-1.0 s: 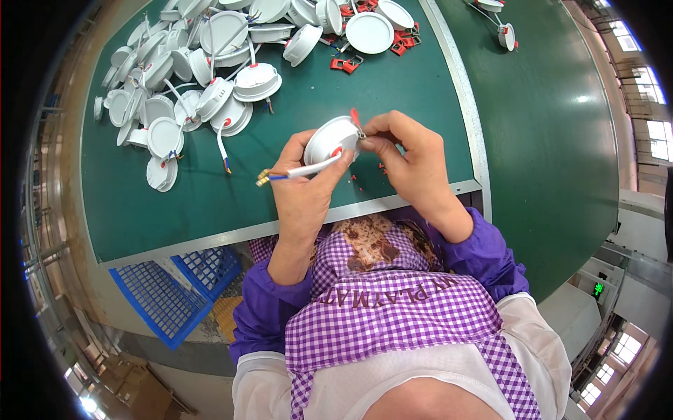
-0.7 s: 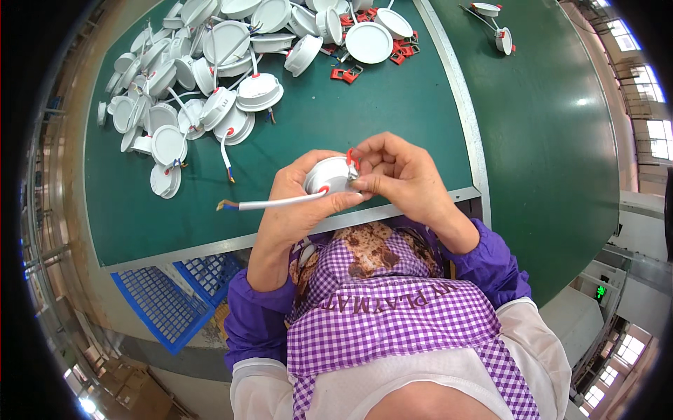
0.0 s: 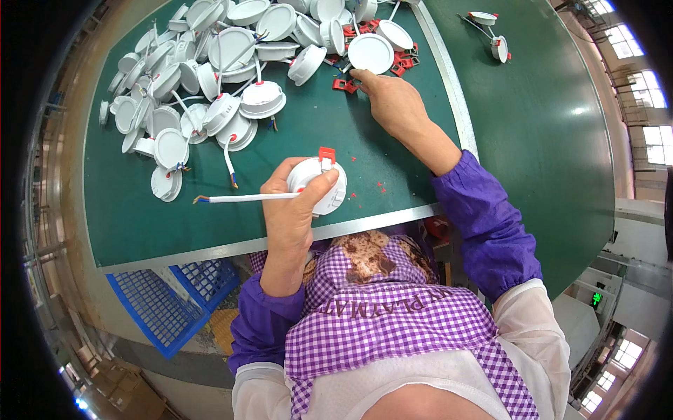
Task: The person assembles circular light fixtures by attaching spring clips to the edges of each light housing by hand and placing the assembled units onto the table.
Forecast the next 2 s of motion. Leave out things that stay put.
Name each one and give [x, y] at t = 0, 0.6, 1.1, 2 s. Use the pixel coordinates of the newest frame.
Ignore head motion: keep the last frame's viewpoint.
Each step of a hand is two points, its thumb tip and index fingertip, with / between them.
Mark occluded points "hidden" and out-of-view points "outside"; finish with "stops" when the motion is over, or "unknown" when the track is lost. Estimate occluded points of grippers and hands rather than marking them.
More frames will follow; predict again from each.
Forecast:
white round light fixture with cable: [318, 186] [553, 148] stops
white round light fixture with cable: [262, 100] [262, 100] [313, 140] [339, 169]
red spring clip: [352, 86] [372, 109] [392, 134] [370, 153]
left hand: [334, 172]/[322, 158] [386, 111]/[377, 58] [325, 155]/[312, 124] [337, 159]/[318, 140]
right hand: [368, 89]/[359, 75] [391, 107]/[392, 104] [394, 116]/[388, 110] [374, 153]/[372, 143]

